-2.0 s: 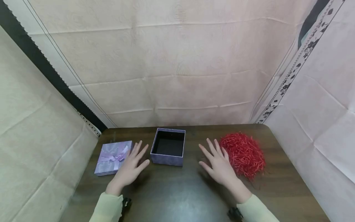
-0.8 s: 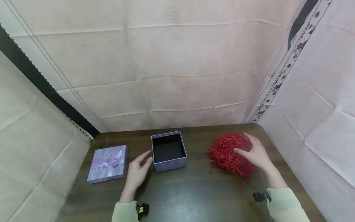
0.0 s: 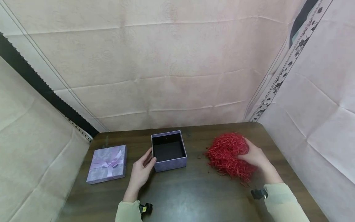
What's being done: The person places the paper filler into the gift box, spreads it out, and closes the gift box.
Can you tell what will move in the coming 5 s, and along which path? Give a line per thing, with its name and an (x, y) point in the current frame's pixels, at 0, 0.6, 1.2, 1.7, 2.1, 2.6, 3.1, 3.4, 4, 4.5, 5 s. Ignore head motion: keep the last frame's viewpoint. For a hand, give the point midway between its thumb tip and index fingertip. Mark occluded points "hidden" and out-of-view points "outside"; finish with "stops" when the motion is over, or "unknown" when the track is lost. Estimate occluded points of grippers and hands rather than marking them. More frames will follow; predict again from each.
bunch of red shredded paper filler: (233, 147) (235, 146) (241, 141) (247, 135) (250, 128) (253, 116) (245, 110) (230, 110) (193, 115) (172, 119) (165, 115)
right hand: (237, 146) (242, 145) (246, 140) (251, 135) (255, 129) (257, 116) (249, 110) (233, 111) (198, 116) (176, 118) (170, 115)

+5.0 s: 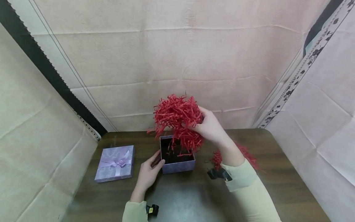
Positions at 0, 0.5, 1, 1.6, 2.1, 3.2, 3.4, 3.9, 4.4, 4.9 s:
bunch of red shredded paper filler: (179, 117) (182, 130) (180, 138) (171, 146) (169, 151) (172, 151) stops
right hand: (183, 117) (185, 128) (183, 135) (172, 146) (171, 153) (183, 161) (185, 162) (181, 163) (181, 164) (178, 164)

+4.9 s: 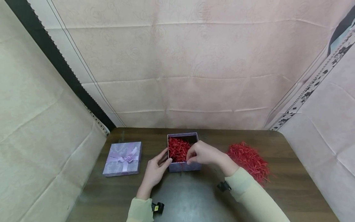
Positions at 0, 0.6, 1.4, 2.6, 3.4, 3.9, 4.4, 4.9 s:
bunch of red shredded paper filler: (248, 161) (248, 161) (248, 161) (248, 161) (248, 161) (248, 161) (248, 161) (250, 173)
right hand: (186, 163) (175, 163) (180, 154) (188, 147) (216, 144) (230, 150) (240, 157) (239, 162)

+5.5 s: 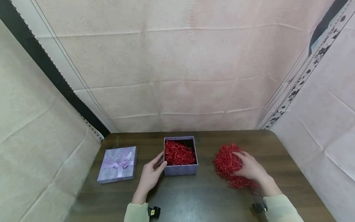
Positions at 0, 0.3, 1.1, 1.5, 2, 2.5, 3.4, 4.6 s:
bunch of red shredded paper filler: (231, 165) (231, 165) (231, 166) (233, 162) (234, 153) (214, 146) (178, 151) (173, 153)
right hand: (230, 163) (231, 164) (232, 163) (235, 158) (235, 148) (217, 143) (181, 147) (175, 153)

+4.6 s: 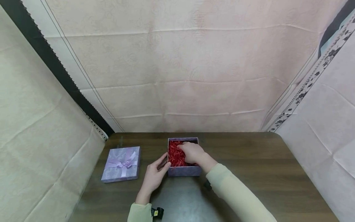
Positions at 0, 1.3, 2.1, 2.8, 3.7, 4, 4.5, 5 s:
right hand: (179, 154) (197, 157) (200, 165) (182, 161) (175, 164) (176, 163) (178, 150) (178, 156)

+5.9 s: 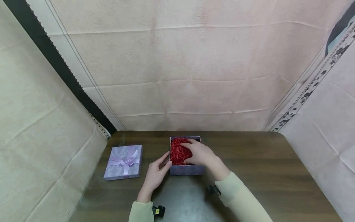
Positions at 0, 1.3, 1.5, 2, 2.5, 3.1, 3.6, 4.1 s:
right hand: (181, 153) (188, 152) (182, 164) (182, 161) (181, 163) (182, 161) (198, 151) (216, 168)

